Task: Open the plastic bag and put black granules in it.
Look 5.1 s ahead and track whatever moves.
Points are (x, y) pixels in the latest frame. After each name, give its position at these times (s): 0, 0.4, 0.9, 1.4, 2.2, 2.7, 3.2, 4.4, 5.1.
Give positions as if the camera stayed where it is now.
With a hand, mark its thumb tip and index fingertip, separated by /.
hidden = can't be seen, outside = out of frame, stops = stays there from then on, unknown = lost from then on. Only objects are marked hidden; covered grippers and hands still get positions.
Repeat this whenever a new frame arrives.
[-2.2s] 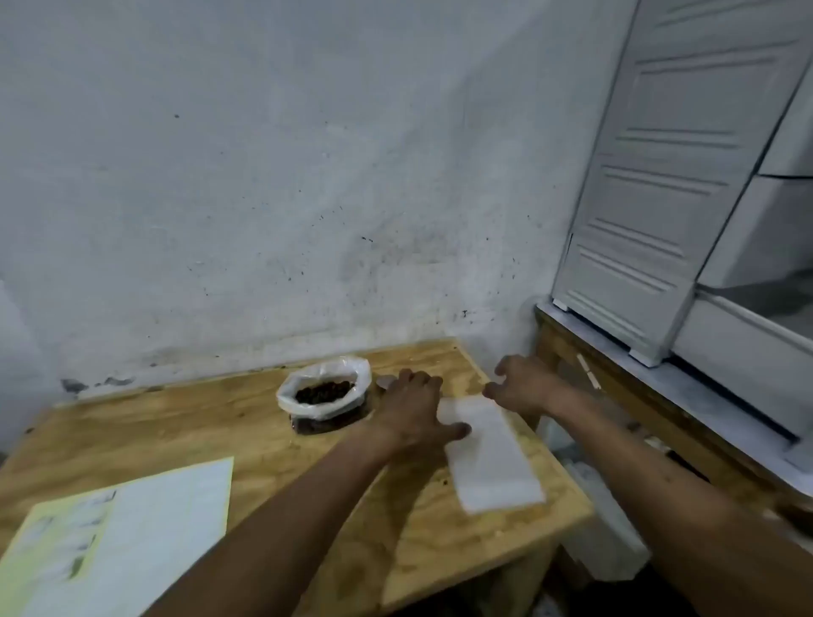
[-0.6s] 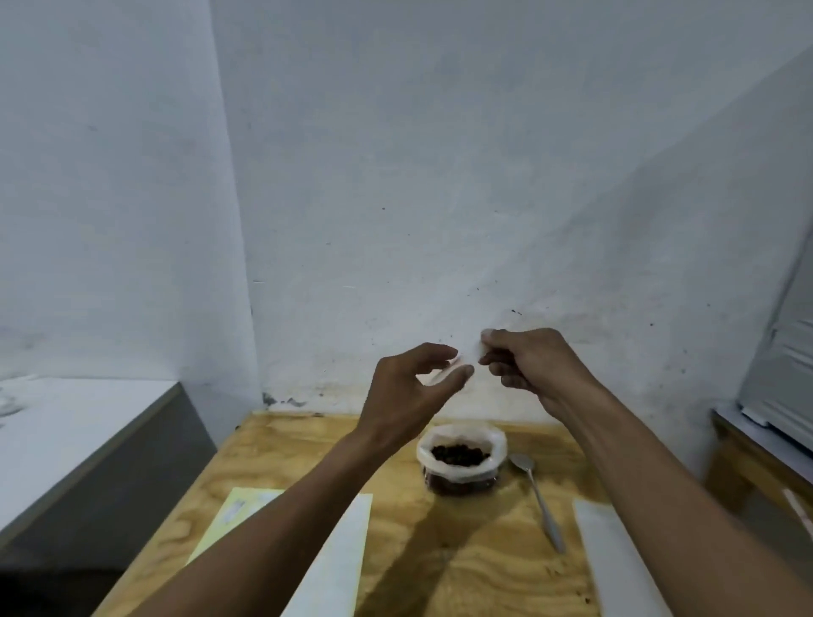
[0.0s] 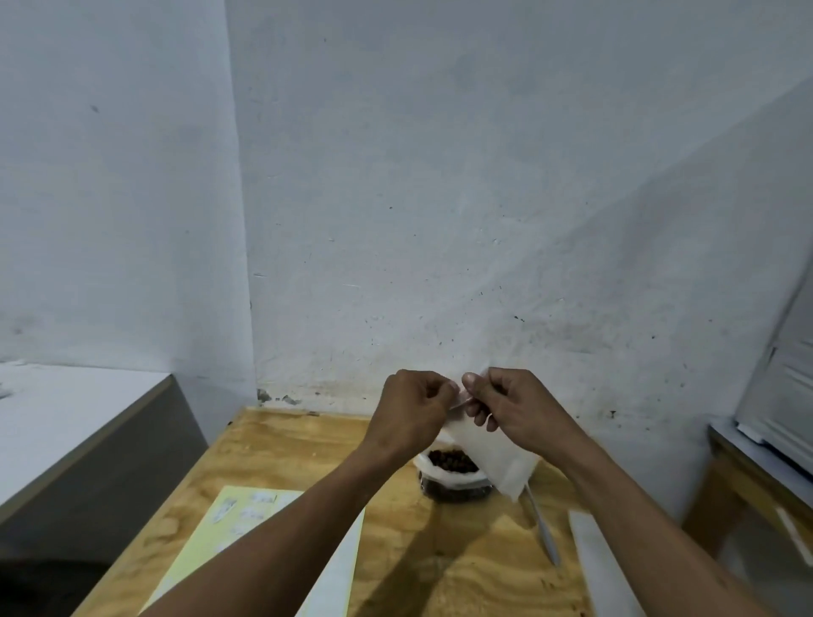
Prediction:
translucent zip pouch: (490, 448) (468, 428) (444, 426) (453, 436) (425, 430) (409, 442) (427, 445) (402, 439) (417, 440)
metal spoon: (539, 519) (539, 519) (539, 519) (539, 519) (536, 466) (507, 418) (498, 456) (503, 452) (492, 409)
left hand: (451, 383)/(460, 404) (460, 375)/(458, 374) (452, 455)/(453, 374) (473, 468)/(462, 396) (450, 456)/(418, 397) (428, 474)/(404, 415) (449, 473)/(425, 417) (424, 465)/(398, 415) (436, 466)/(414, 405)
right hand: (464, 374)/(469, 404) (479, 389)/(472, 414) (473, 416)/(495, 435) (454, 432)/(471, 439) (540, 463)/(565, 490) (522, 402)/(523, 419) (511, 444)/(512, 472) (516, 434)/(526, 471) (506, 394)/(505, 416)

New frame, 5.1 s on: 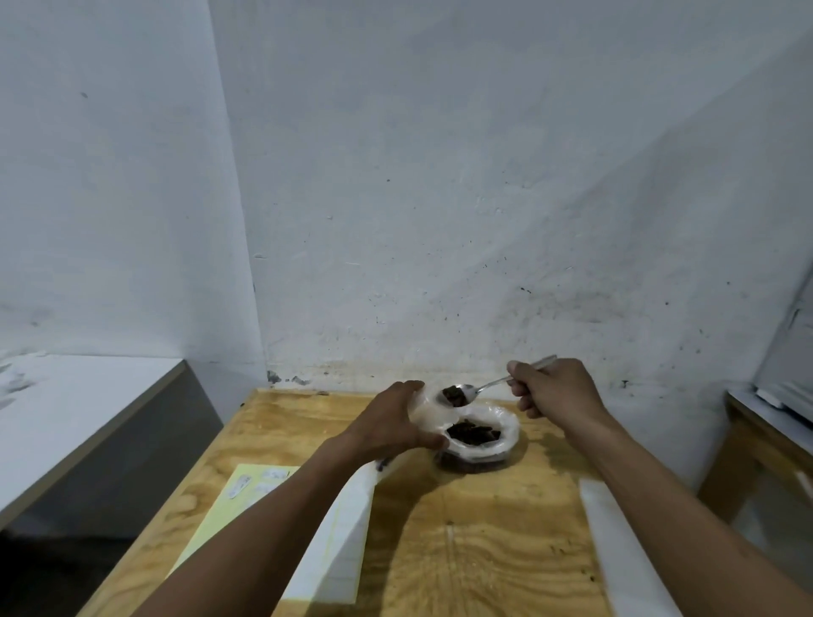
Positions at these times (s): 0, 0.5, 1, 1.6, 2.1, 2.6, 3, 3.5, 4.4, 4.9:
translucent zip pouch: (424, 415) (416, 416) (418, 409) (428, 406) (398, 430) (442, 391) (436, 424) (443, 445) (428, 391) (413, 389)
metal spoon: (497, 380) (512, 417) (518, 429) (485, 370) (497, 424) hidden hidden hidden hidden (515, 432)
left hand: (444, 439)/(421, 381) (434, 444)/(410, 387) (439, 436)/(416, 384) (457, 432)/(436, 391) (441, 394)/(406, 368) (437, 323)/(422, 352) (422, 357)/(426, 365) (438, 369)/(440, 378) (404, 384)/(397, 389) (380, 392)/(382, 391)
right hand: (513, 366)/(512, 388) (527, 391)/(542, 426) (536, 421)/(531, 442) (504, 348)/(504, 378) (511, 400)/(513, 437) (441, 415)/(446, 419) (458, 383)/(475, 355) (448, 374)/(449, 385) (433, 401)/(445, 413) (423, 394)/(442, 375)

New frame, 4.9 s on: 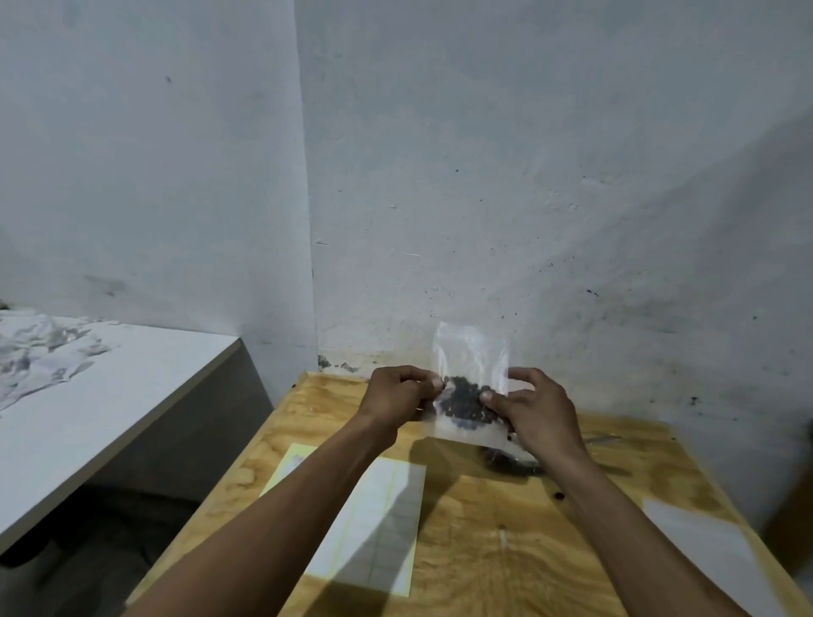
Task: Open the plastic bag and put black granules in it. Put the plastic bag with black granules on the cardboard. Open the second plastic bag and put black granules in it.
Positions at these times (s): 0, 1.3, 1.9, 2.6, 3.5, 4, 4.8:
translucent zip pouch: (469, 387) (357, 403) stops
translucent zip pouch: hidden hidden (729, 598) (729, 559) (521, 330) (530, 402) (503, 368)
left hand: (437, 387)/(437, 386) (333, 411)/(340, 413) (551, 429)/(552, 415) (725, 556)/(629, 463) (534, 354)/(507, 333) (493, 346)/(475, 377) (508, 409)/(500, 326)
right hand: (482, 393)/(501, 375) (350, 414)/(362, 395) (634, 429)/(632, 427) (742, 517)/(753, 538) (516, 316)/(516, 337) (506, 334)/(511, 367) (524, 368)/(529, 368)

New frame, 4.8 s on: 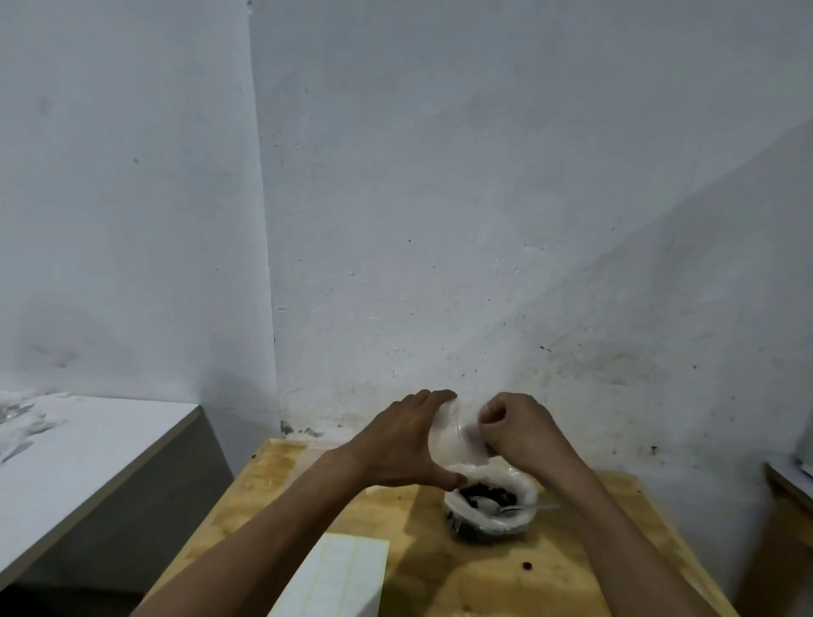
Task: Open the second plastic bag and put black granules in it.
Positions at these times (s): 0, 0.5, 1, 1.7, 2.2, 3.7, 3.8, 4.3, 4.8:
translucent zip pouch: (455, 436) (466, 453) (433, 511) (462, 496) (426, 489) (412, 492) (412, 496) (429, 510) (429, 506)
metal spoon: (518, 508) (518, 508) (533, 506) (546, 501) (543, 465) (517, 443) (505, 437) (536, 471) (540, 494)
left hand: (464, 478)/(455, 390) (489, 486)/(471, 419) (500, 492)/(461, 475) (516, 469)/(495, 475) (464, 494)/(444, 443) (450, 494)/(429, 445) (457, 494)/(435, 445) (490, 482)/(458, 466) (483, 479)/(456, 463)
right hand: (479, 433)/(482, 433) (466, 451)/(468, 454) (543, 489)/(556, 521) (571, 490)/(584, 518) (578, 457)/(580, 488) (551, 423)/(548, 448) (533, 409)/(531, 437) (573, 432)/(581, 465) (572, 483)/(567, 515)

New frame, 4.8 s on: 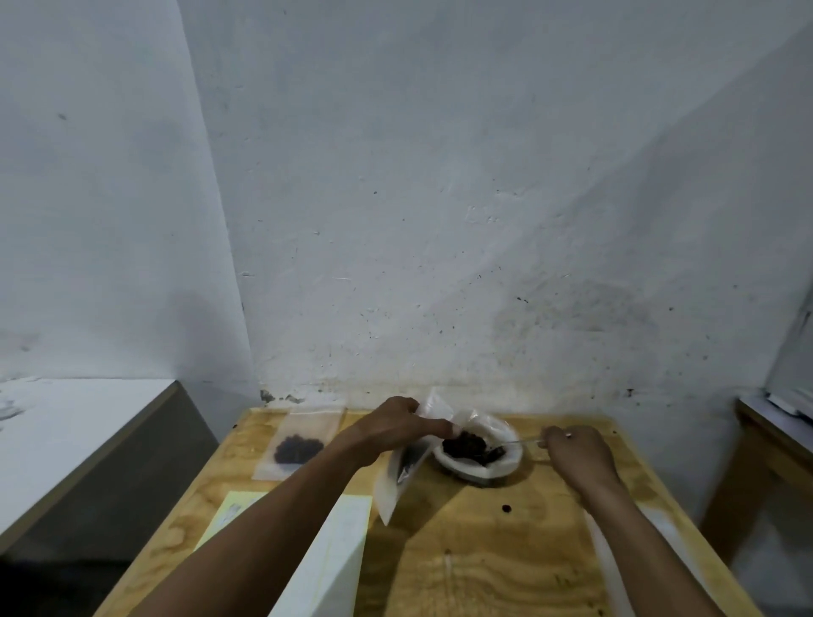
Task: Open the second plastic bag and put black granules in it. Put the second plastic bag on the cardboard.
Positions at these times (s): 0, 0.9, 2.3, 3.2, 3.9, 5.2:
translucent zip pouch: (406, 461) (403, 439) (426, 439) (386, 414) (304, 416) (299, 438)
metal spoon: (518, 441) (509, 398) (506, 462) stops
left hand: (459, 431)/(435, 418) (438, 393)/(403, 382) (406, 369)/(412, 376) (354, 363)/(354, 379) (292, 410)/(279, 425) (490, 429)/(477, 420)
right hand: (548, 429)/(543, 459) (538, 366)/(543, 396) (416, 371)/(419, 372) (383, 423)/(384, 418) (311, 411)/(323, 422) (540, 396)/(554, 409)

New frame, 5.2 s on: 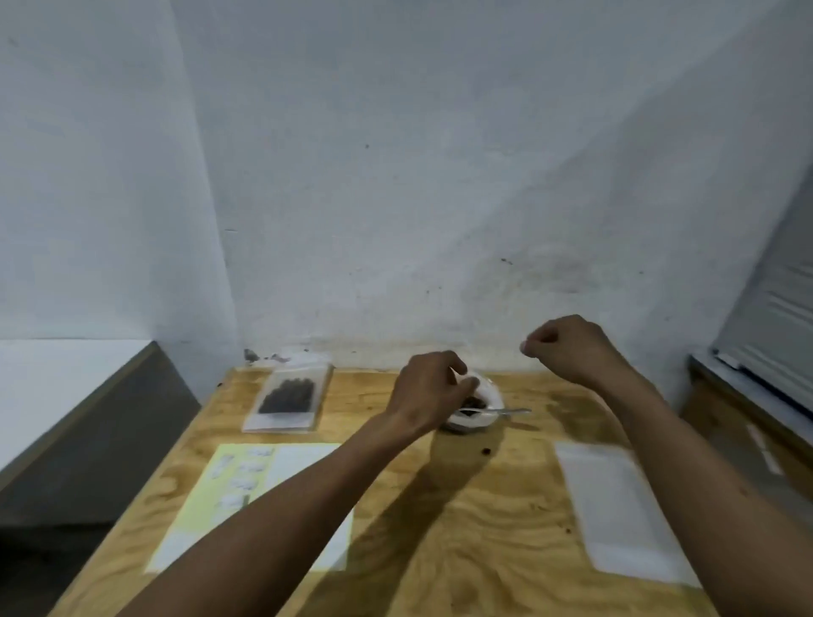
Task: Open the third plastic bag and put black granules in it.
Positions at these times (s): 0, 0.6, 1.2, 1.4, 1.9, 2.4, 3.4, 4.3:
translucent zip pouch: (620, 509) (626, 499) (543, 368) (471, 312) (445, 360) (435, 370) (424, 356) (416, 414)
metal spoon: (493, 411) (493, 411) (493, 411) (493, 411) (493, 411) (493, 411) (493, 411) (497, 384)
left hand: (476, 378)/(463, 371) (597, 503)/(554, 457) (507, 333)/(512, 338) (457, 300)/(461, 299) (430, 312)/(428, 333) (397, 306)/(395, 337) (439, 393)/(434, 324) (454, 382)/(435, 385)
right hand: (523, 347)/(534, 360) (619, 465)/(657, 468) (559, 316)/(571, 328) (498, 272)/(493, 311) (424, 294)/(424, 324) (430, 331)/(438, 351) (425, 352)/(434, 357) (521, 361)/(528, 385)

